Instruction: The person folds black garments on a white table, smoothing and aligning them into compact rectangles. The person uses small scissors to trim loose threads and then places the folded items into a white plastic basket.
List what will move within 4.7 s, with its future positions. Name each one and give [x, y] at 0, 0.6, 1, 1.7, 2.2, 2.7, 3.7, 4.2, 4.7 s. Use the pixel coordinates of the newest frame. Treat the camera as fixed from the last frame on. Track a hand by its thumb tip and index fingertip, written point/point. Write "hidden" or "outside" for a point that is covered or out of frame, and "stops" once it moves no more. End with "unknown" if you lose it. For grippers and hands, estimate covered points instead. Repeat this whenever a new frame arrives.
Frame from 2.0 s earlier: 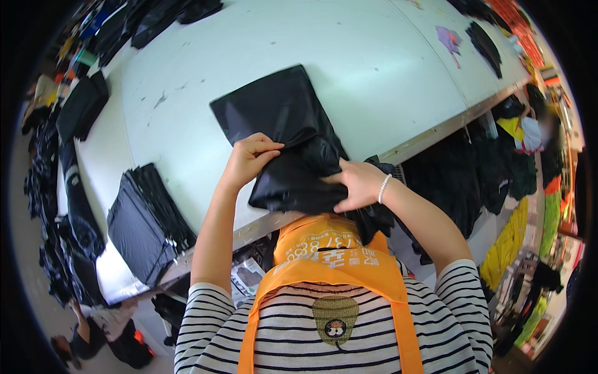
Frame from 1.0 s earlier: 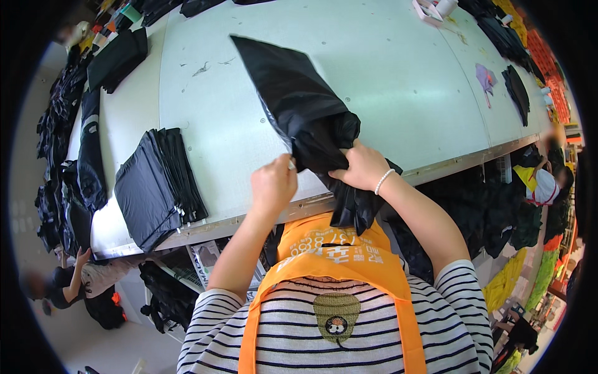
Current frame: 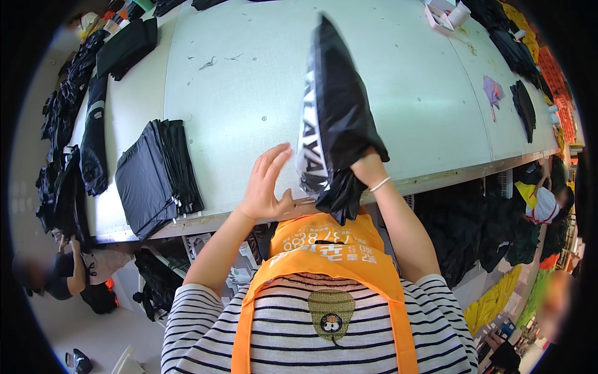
black printed packaging bag: [338, 103] [342, 101] [290, 97] [297, 110] [305, 113] [308, 110] [312, 99] [311, 95] [320, 111]
folded black garment: [341, 192] [337, 173] [301, 146] hidden hidden hidden hidden hidden hidden
left hand: [293, 188]/[301, 156] [293, 179]/[294, 151] [315, 170]/[313, 159] [301, 167]/[298, 168] [304, 134]/[288, 120] [311, 151]/[298, 117] [315, 114]/[330, 80] [318, 136]/[340, 114] [341, 151]/[345, 138]
right hand: [338, 155]/[341, 137] [346, 113]/[350, 99] [283, 104]/[295, 85] [321, 149]/[312, 149] [320, 152]/[309, 149] [321, 153]/[310, 150] [339, 135]/[344, 128] [360, 141]/[366, 137] [364, 172]/[364, 166]

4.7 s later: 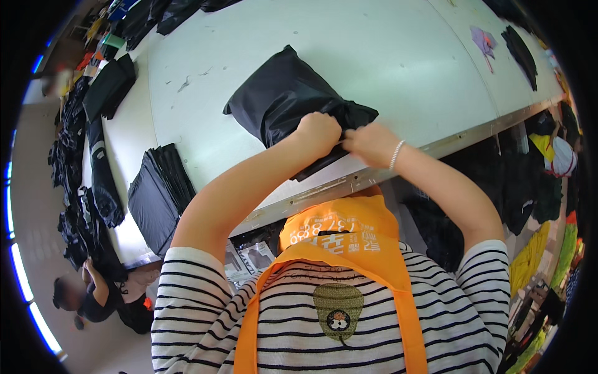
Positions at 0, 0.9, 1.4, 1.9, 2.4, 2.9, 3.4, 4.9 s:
black printed packaging bag: [292, 105] [312, 111] [324, 119] [323, 120] [322, 122] [306, 147] [315, 156] [323, 155]
left hand: [324, 140]/[326, 126] [353, 140]/[357, 126] [366, 125]/[372, 106] [364, 129]/[365, 116] [367, 135]/[371, 101] [350, 146]/[341, 106] [341, 125]/[324, 103] [352, 101]/[331, 104]
right hand: [353, 156]/[351, 150] [353, 171]/[355, 172] [376, 147]/[381, 138] [377, 104]/[379, 104] [389, 147]/[391, 134] [355, 138]/[359, 126] [352, 115]/[356, 116] [374, 164]/[378, 147]

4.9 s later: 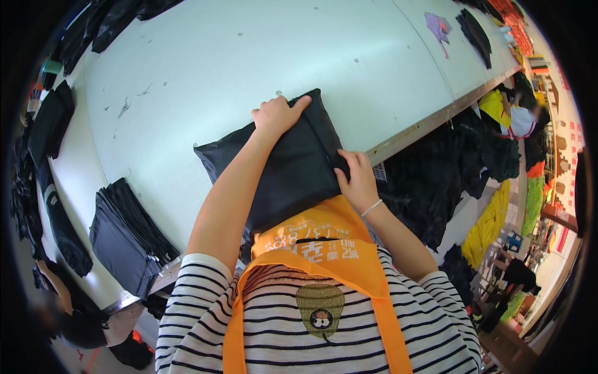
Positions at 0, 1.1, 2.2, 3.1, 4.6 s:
black printed packaging bag: [282, 166] [282, 165] [265, 162] [263, 260] hidden
left hand: [306, 105]/[283, 109] [309, 112]/[283, 113] [345, 128]/[319, 115] [278, 292]/[264, 295] [254, 258]/[242, 253]
right hand: [338, 169]/[340, 152] [330, 157]/[325, 144] [365, 150]/[345, 162] [288, 226]/[273, 202] [359, 243]/[360, 240]

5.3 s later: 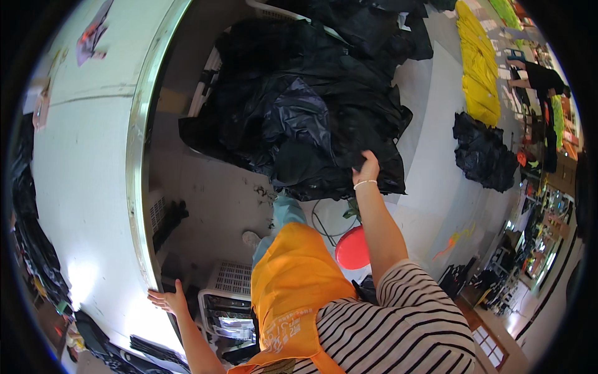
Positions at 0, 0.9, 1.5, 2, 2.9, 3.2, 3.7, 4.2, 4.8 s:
black hooded rain jacket: [322, 131] [294, 176] [181, 270] [199, 372] outside outside outside outside outside
left hand: [174, 279]/[146, 289] [239, 214]/[265, 213] [200, 302]/[186, 295] [203, 351]/[184, 340] outside/[207, 371] outside outside outside outside
right hand: [361, 152]/[360, 152] [350, 137]/[341, 139] [215, 311]/[195, 296] outside outside outside [234, 364]/[237, 361] [267, 332]/[265, 331] [198, 350]/[195, 350]

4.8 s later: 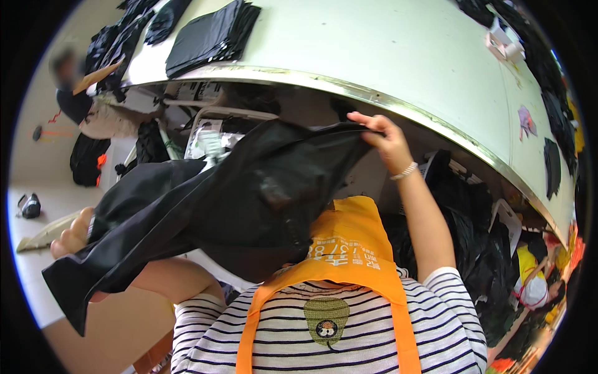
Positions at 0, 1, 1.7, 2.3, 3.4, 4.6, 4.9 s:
black hooded rain jacket: [238, 206] [418, 25] [404, 55] [384, 48] [424, 45] [384, 54] [397, 44]
left hand: [71, 261]/[82, 233] outside [342, 4]/outside [420, 76]/[421, 88] [388, 31]/[381, 17] [413, 69]/[406, 58] [421, 56]/[418, 50]
right hand: [364, 136]/[366, 132] [490, 8]/[495, 14] [456, 52]/[462, 51] [431, 50]/[428, 48] [451, 79]/[449, 64] [462, 58]/[460, 58] [472, 47]/[474, 50]

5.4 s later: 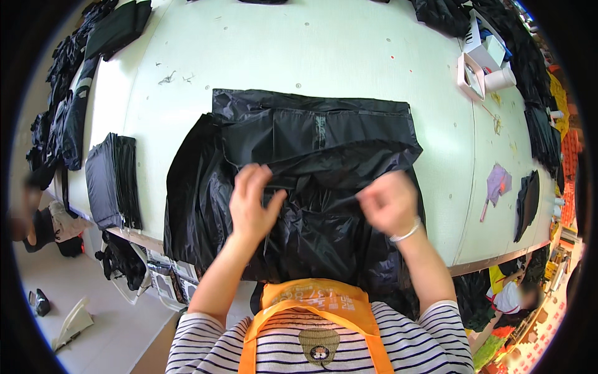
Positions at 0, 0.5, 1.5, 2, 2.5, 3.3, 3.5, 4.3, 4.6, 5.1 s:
black hooded rain jacket: [299, 192] [306, 193] [301, 193] [290, 188] [303, 184] [323, 177] [317, 178] [299, 181] stops
small thread scissors: [484, 211] [484, 211] [484, 211] [484, 211] [484, 211] [483, 206] [484, 195] [326, 86] [330, 87] [327, 91]
left hand: [285, 195]/[272, 176] [254, 138]/[240, 144] [313, 227]/[317, 202] [240, 146]/[234, 134] [306, 174]/[319, 155] [326, 121]/[314, 102] [327, 121]/[315, 107] [319, 119]/[315, 113] [320, 117]/[314, 98] [322, 119]/[318, 97]
right hand: [365, 186]/[374, 187] [322, 189]/[323, 178] [341, 183]/[350, 159] [369, 153]/[372, 138] [353, 164]/[351, 155] [480, 206]/[482, 211] [477, 194]/[477, 199] [317, 100]/[322, 109] [321, 98]/[325, 110] [322, 103]/[330, 113]

